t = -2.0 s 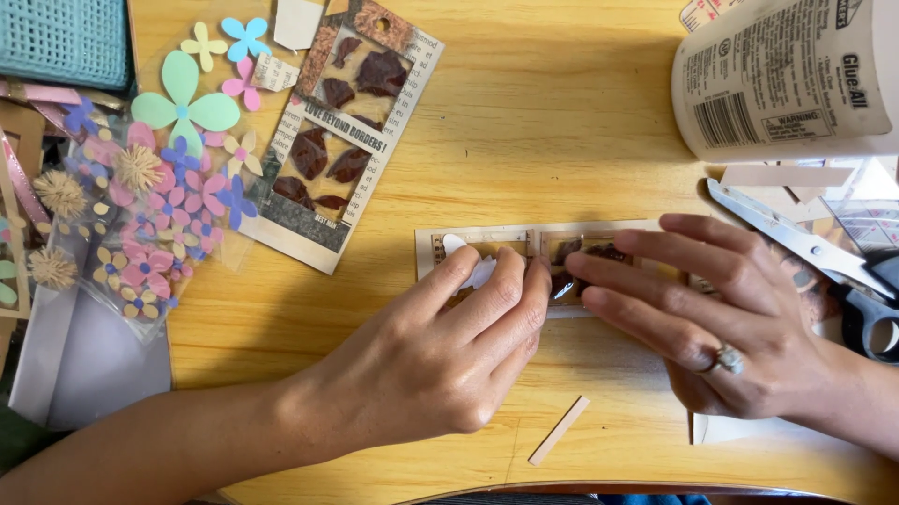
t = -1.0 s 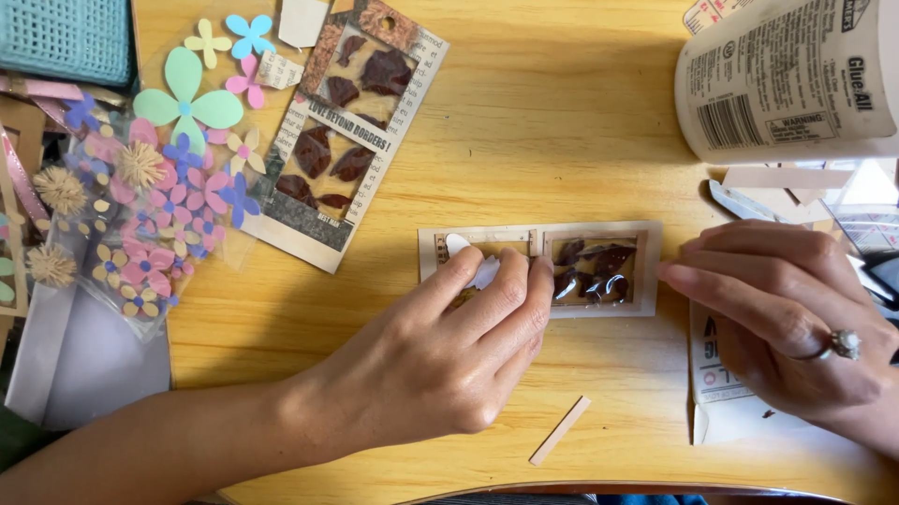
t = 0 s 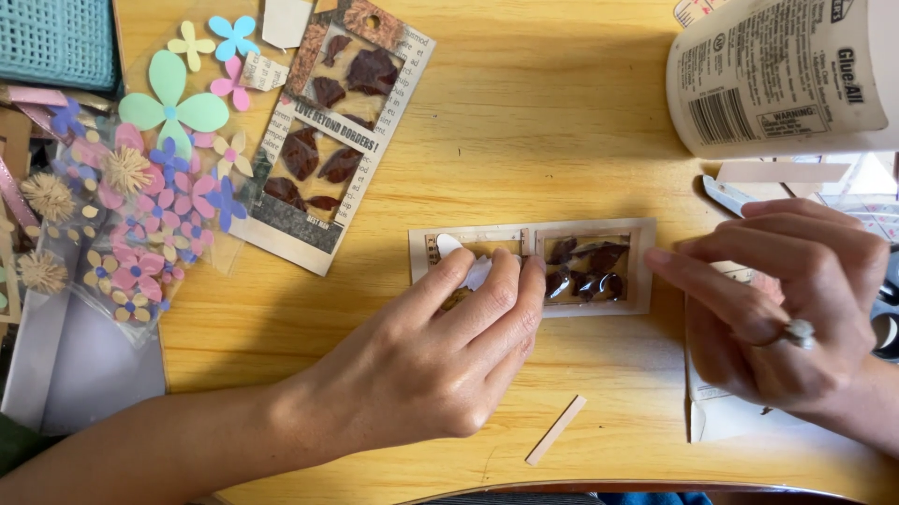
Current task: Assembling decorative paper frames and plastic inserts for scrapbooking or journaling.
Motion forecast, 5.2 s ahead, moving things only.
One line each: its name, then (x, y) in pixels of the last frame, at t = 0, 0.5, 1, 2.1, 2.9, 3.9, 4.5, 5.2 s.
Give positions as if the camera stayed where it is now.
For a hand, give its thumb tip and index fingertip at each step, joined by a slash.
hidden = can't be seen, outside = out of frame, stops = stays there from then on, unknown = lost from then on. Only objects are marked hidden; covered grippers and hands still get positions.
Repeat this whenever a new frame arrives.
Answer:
two-window paper card with butterfly and dried petals: (531, 271) (528, 281) (524, 282) (530, 287) (547, 303) (538, 302) (552, 307) (389, 91)
left hand: (537, 334)/(528, 279) (523, 361)/(574, 281) (499, 319)/(571, 241) (493, 314)/(568, 241) (536, 313)/(606, 290) (542, 312)/(600, 287) (499, 312)/(533, 260) (414, 200)/(356, 115)
right hand: (704, 247)/(663, 254) (720, 281)/(688, 275) (746, 288)/(736, 262) (752, 268)/(746, 264) (757, 260)/(754, 263) (691, 267)/(706, 241) (779, 253)/(784, 211) (782, 237)/(785, 206)

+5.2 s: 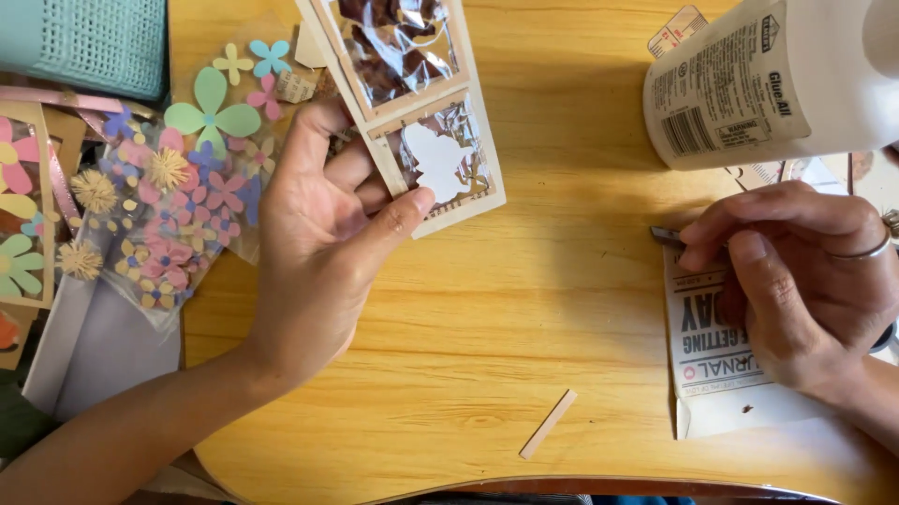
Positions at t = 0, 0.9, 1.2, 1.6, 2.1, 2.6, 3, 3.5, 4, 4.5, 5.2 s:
two-window paper card with butterfly and dried petals: (413, 101) (431, 142) (438, 145) (430, 149) (429, 147) (431, 148) (429, 146) (433, 145) (489, 169) (560, 235) (580, 261)
left hand: (430, 193)/(385, 120) (387, 162)/(407, 140) (389, 166)/(411, 142) (389, 168)/(351, 236) (393, 166)/(394, 209) (396, 165)/(390, 210) (380, 160)/(345, 225) (372, 166)/(371, 199) (423, 258)/(460, 175) (474, 402)/(576, 247) (476, 421)/(588, 273)
right hand: (750, 236)/(751, 209) (748, 233)/(748, 208) (747, 235)/(745, 206) (747, 233)/(745, 208) (745, 233)/(745, 208) (747, 234)/(747, 207) (745, 233)/(744, 211) (745, 234)/(746, 211) (667, 314)/(654, 271) (645, 355)/(618, 342) (637, 368)/(616, 350)

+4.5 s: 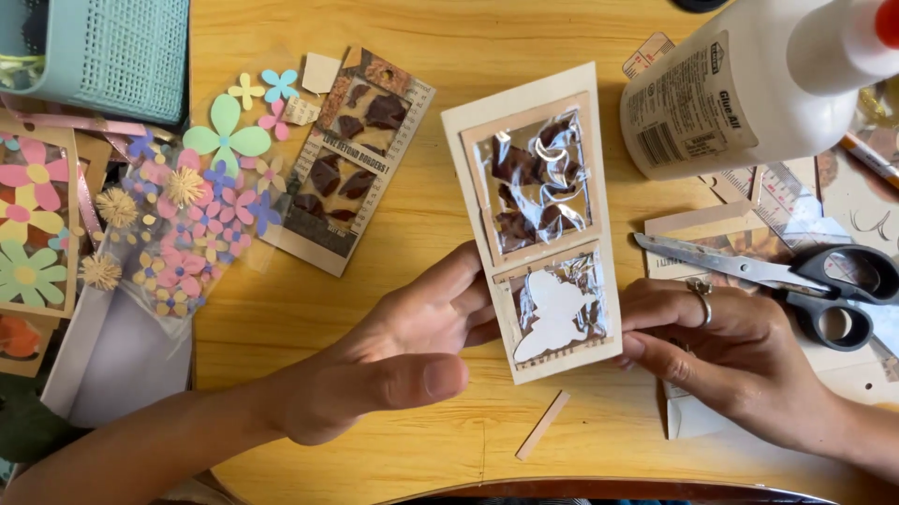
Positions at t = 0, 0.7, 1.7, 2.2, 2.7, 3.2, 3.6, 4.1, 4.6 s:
two-window paper card with butterfly and dried petals: (542, 238) (561, 262) (524, 253) (559, 275) (564, 281) (555, 281) (554, 282) (553, 284) (539, 300)
left hand: (459, 372)/(555, 248) (460, 387)/(565, 270) (403, 230)/(430, 203) (502, 315)/(498, 176) (505, 302)/(524, 230) (539, 355)/(544, 235) (548, 419)/(575, 273) (530, 338)/(549, 244) (529, 359)/(517, 252)
right hand: (629, 352)/(603, 340) (622, 365)/(603, 348) (649, 314)/(632, 307) (682, 254)/(687, 224) (698, 250)/(703, 217) (713, 259)/(707, 251) (583, 342)/(577, 253) (587, 335)/(581, 255) (580, 348)/(569, 283)

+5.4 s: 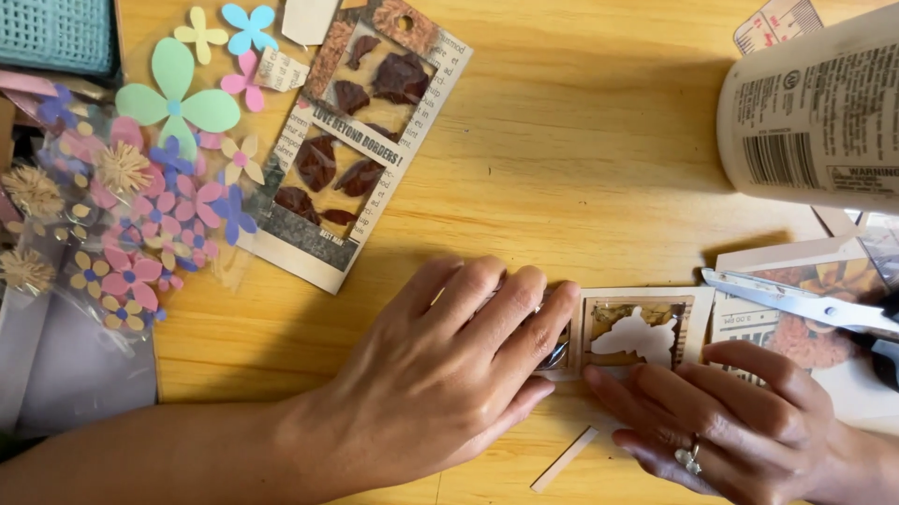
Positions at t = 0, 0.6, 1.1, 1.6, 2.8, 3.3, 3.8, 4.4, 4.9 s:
left hand: (556, 384)/(568, 285) (559, 371)/(570, 285) (563, 365)/(571, 287) (565, 361)/(573, 286) (561, 364)/(574, 288) (561, 355)/(574, 287) (559, 359)/(573, 289) (572, 390)/(586, 295) (566, 393)/(576, 305)
right hand: (629, 434)/(601, 384) (627, 429)/(600, 380) (625, 424)/(602, 375) (623, 413)/(602, 373) (621, 421)/(599, 384) (615, 407)/(597, 380) (614, 405)/(599, 376) (733, 467)/(730, 495) outside

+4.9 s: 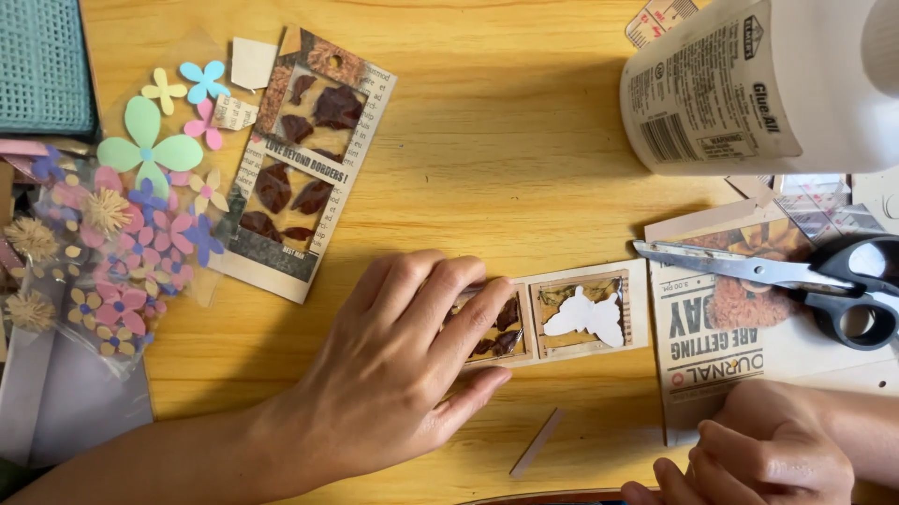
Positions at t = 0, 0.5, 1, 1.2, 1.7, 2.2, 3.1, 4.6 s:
two-window paper card with butterfly and dried petals: (527, 320) (530, 323) (536, 332) (548, 336) (550, 295) (509, 315) (510, 312) (543, 307)
left hand: (511, 368)/(504, 285) (486, 391)/(502, 273) (470, 373)/(478, 295) (462, 334)/(476, 301) (432, 337)/(461, 284) (418, 328)/(455, 306) (421, 312)/(441, 292) (473, 351)/(508, 301)
right hand: (672, 480)/(642, 504) (587, 362)/(613, 261) (629, 367)/(646, 285) (660, 357)/(667, 324) (602, 403)/(586, 409) (608, 496)/(595, 443) (615, 455)/(601, 455) (605, 455)/(598, 455)

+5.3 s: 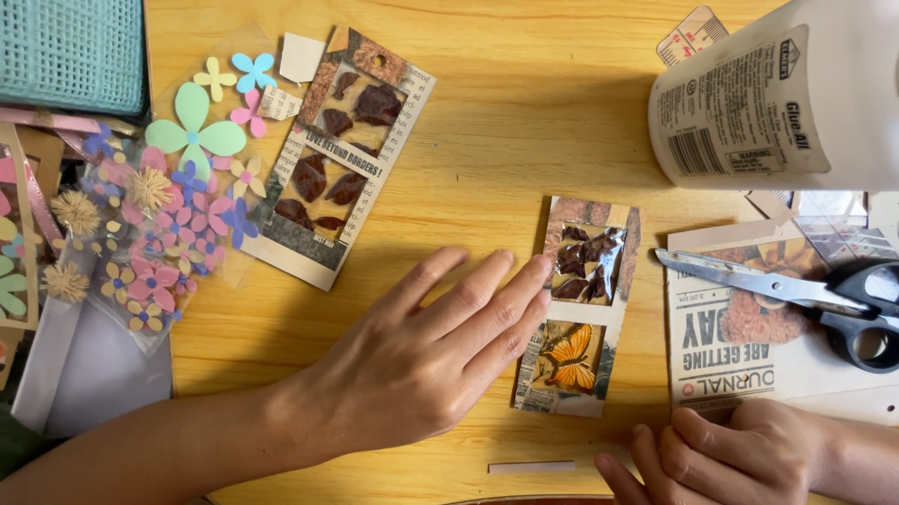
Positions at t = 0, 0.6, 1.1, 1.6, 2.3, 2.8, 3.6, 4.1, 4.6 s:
two-window paper card with butterfly and dried petals: (577, 306) (581, 310) (584, 312) (584, 317) (594, 375) (571, 378) (583, 359) (579, 347) (566, 380)
black-handled scissors: (791, 289) (791, 289) (791, 289) (791, 289) (791, 289) (791, 289) (845, 345) (870, 331) outside
left hand: (521, 343)/(542, 297) (498, 339)/(543, 285) (503, 344)/(547, 283) (521, 359)/(535, 319) (540, 439)/(539, 403) (541, 468)/(574, 364) (537, 438)/(579, 371) (553, 458)/(565, 386) (523, 410)/(496, 257)
right hand: (624, 453)/(610, 453) (644, 411)/(636, 352) (631, 353)/(628, 295) (654, 344)/(644, 319) (634, 310)/(645, 241) (682, 350)/(665, 307) (702, 352)/(681, 297) (800, 333)/(786, 278) (693, 460)/(667, 331)

